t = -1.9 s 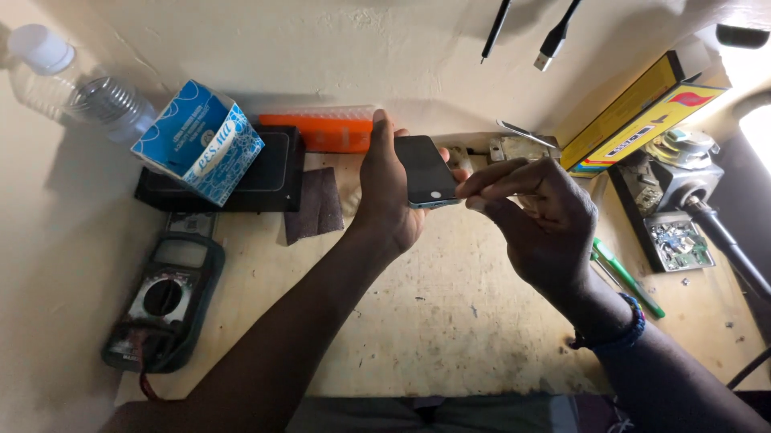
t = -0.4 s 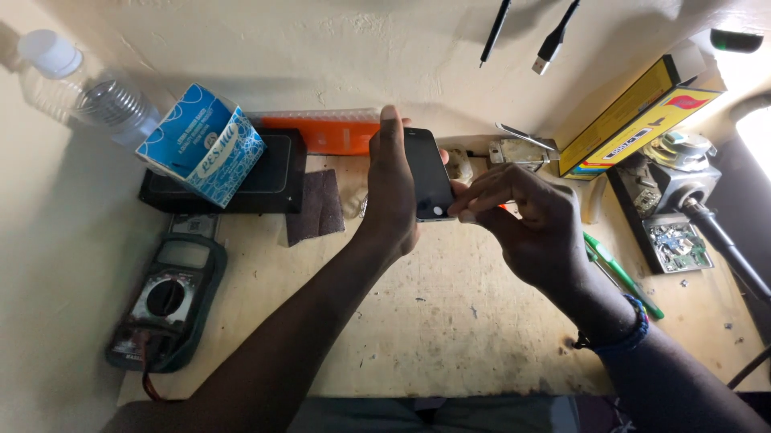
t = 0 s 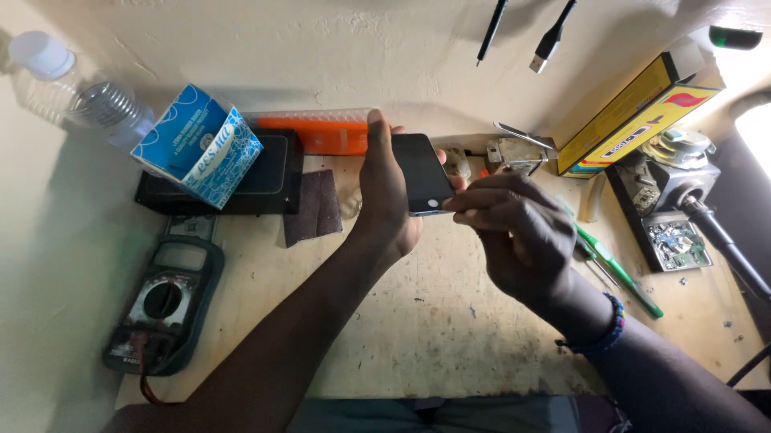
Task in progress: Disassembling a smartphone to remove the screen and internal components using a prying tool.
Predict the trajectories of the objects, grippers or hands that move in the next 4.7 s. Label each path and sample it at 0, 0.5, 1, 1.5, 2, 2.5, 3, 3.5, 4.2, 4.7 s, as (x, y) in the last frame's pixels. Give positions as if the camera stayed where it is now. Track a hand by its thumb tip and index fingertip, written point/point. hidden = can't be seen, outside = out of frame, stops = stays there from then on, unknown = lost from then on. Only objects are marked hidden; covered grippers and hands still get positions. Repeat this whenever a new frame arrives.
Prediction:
black smartphone: (423, 174) (421, 175) (423, 175) (426, 176) (425, 177) (425, 177) (424, 175) (426, 175) (451, 147) (442, 147)
left hand: (372, 113)/(407, 136) (370, 115)/(408, 136) (372, 110)/(408, 132) (375, 110)/(410, 128) (370, 117)/(405, 142) (365, 118)/(403, 140) (364, 114)/(404, 135) (364, 116)/(406, 140) (460, 150)/(430, 106) (463, 163)/(432, 132)
right hand: (467, 206)/(471, 225) (451, 201)/(462, 212) (450, 207)/(464, 210) (445, 212)/(461, 218) (446, 218)/(448, 237) (445, 208)/(455, 221) (437, 213)/(448, 217) (435, 219)/(439, 235) (497, 180)/(489, 190) (490, 188)/(490, 191)

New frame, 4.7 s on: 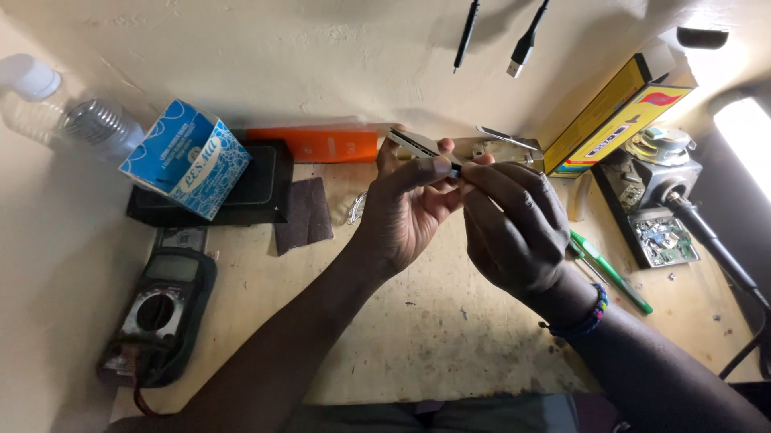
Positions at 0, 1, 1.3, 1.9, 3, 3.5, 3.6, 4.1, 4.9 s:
black smartphone: (424, 152) (418, 168) (424, 167) (430, 174) (451, 196) stops
orange plastic prying tool: (465, 179) (465, 179) (465, 179) (477, 196) (482, 97) (484, 110) (480, 111) (475, 112) (461, 116)
thin metal blade: hidden (459, 222) (464, 250) stops
left hand: (444, 166)/(414, 136) (383, 111)/(422, 111) (398, 114)/(435, 106) (414, 117)/(460, 147) (439, 144)/(488, 169) (439, 149)/(486, 183) stops
right hand: (467, 190)/(467, 193) (480, 236)/(469, 226) (474, 238)/(476, 244) (481, 204)/(490, 198) (468, 132)/(493, 113) (475, 139)/(479, 126) (474, 141)/(479, 128) (470, 143)/(471, 130) (467, 144)/(465, 133)

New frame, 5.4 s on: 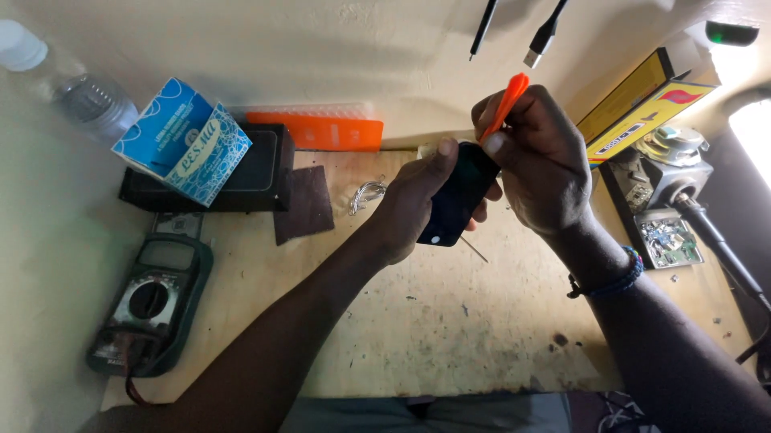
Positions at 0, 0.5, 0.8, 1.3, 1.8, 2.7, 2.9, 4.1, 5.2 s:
black smartphone: (459, 194) (461, 194) (462, 197) (457, 187) (458, 189) (441, 176) (426, 170) (405, 166) (405, 163)
orange plastic prying tool: (505, 107) (511, 101) (513, 104) (532, 99) (524, 103) (541, 138) (503, 186) (465, 202) (447, 217)
left hand: (448, 138)/(493, 177) (447, 138)/(494, 168) (451, 142)/(497, 170) (437, 129)/(498, 161) (443, 132)/(499, 164) (409, 108)/(459, 114) (377, 116)/(426, 116) (366, 132)/(397, 132) (350, 128)/(388, 136)
right hand: (488, 139)/(485, 130) (501, 138)/(500, 123) (507, 135)/(501, 123) (508, 130)/(516, 108) (500, 136)/(509, 115) (497, 152)/(520, 135) (460, 202)/(476, 184) (446, 200)/(445, 202) (435, 201)/(427, 216)

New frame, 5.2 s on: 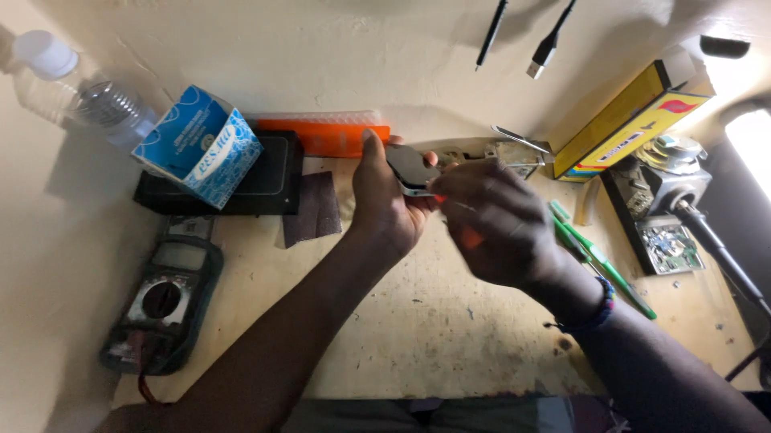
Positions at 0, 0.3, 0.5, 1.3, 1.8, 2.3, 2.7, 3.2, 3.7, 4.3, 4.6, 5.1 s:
black smartphone: (412, 170) (421, 171) (421, 172) (421, 173) (421, 173) (419, 171) (417, 171) (426, 172) (420, 167) (423, 165) (422, 164) (430, 165)
orange plastic prying tool: (455, 220) (501, 177) (486, 188) (487, 194) (495, 201) (460, 192) (453, 190) (469, 188) (486, 187) (507, 186) (467, 176) (513, 178)
left hand: (359, 136)/(396, 143) (379, 137)/(400, 145) (371, 136)/(402, 147) (370, 133)/(404, 145) (368, 128)/(403, 145) (365, 125)/(399, 150) (367, 125)/(398, 148) (377, 124)/(407, 146) (373, 121)/(404, 143) (376, 119)/(417, 141) (376, 120)/(418, 141) (386, 117)/(434, 137)
right hand: (444, 205)/(436, 219) (465, 184)/(486, 176) (461, 190)/(470, 189) (458, 191)/(466, 199) (464, 191)/(475, 206) (470, 192)/(467, 206) (462, 192)/(470, 207) (476, 186)/(481, 204) (468, 202)/(472, 209) (465, 178)/(488, 188) (466, 179)/(480, 195) (470, 188)/(498, 189)

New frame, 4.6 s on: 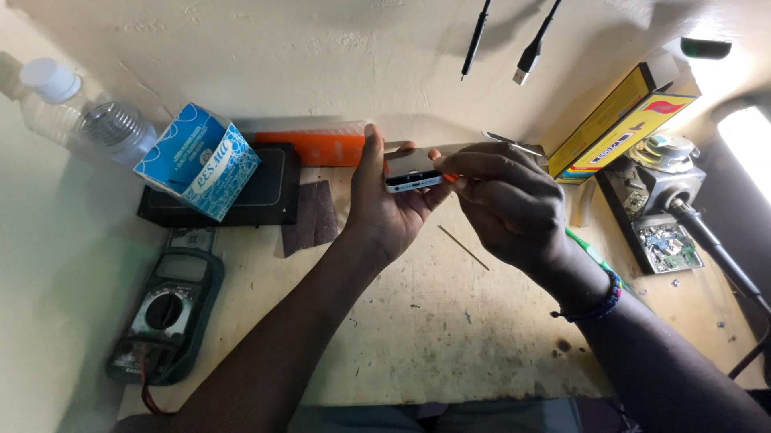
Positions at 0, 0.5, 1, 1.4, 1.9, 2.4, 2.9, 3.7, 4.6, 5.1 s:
black smartphone: (412, 170) (420, 170) (434, 177) (424, 181) (423, 176) (422, 159) stops
orange plastic prying tool: (451, 179) (497, 180) (509, 183) (496, 194) (487, 184) (496, 169) (494, 164) (491, 155) stops
left hand: (366, 128)/(408, 147) (374, 125)/(423, 143) (397, 129)/(430, 147) (452, 148)/(432, 156) (444, 151)/(425, 154) (456, 156)/(435, 151) (454, 143)/(443, 145) (470, 187)/(449, 168) (474, 193)/(451, 168) (479, 194)/(454, 167)
right hand: (450, 183)/(464, 197) (457, 191)/(483, 191) (477, 204)/(489, 198) (465, 217)/(473, 212) (457, 211)/(464, 196) (460, 194)/(468, 183) (466, 175)/(469, 175) (470, 170)/(480, 152) (468, 174)/(479, 153) (465, 176)/(482, 151)

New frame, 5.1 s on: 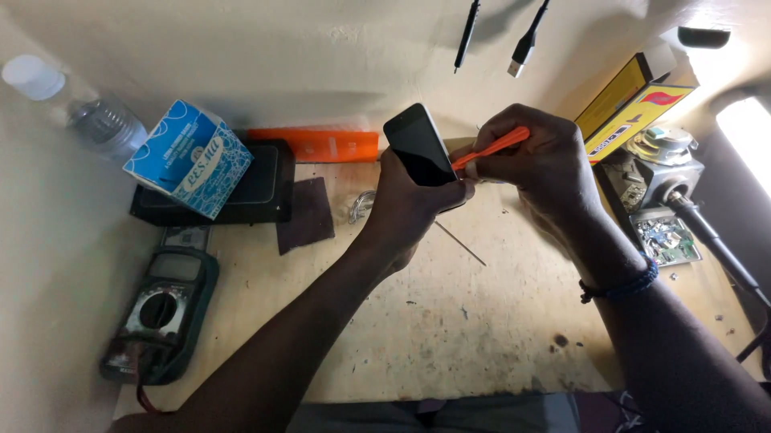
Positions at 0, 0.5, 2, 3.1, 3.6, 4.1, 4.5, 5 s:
black smartphone: (423, 152) (423, 151) (426, 157) (428, 142) (431, 144) (438, 148) (442, 150) (445, 155)
orange plastic prying tool: (492, 148) (492, 151) (483, 166) (480, 223) (475, 237) stops
left hand: (475, 189)/(450, 162) (461, 183)/(437, 162) (495, 191)/(444, 159) (476, 193)/(444, 139) (469, 196)/(445, 145) (471, 200)/(447, 131) (479, 204)/(460, 134) (460, 170)/(458, 138)
right hand: (462, 171)/(478, 145) (465, 172)/(471, 151) (462, 171)/(467, 169) (486, 243)/(459, 193) (468, 164)/(459, 147) (461, 170)/(451, 159) (462, 170)/(455, 156) (460, 166)/(454, 138)

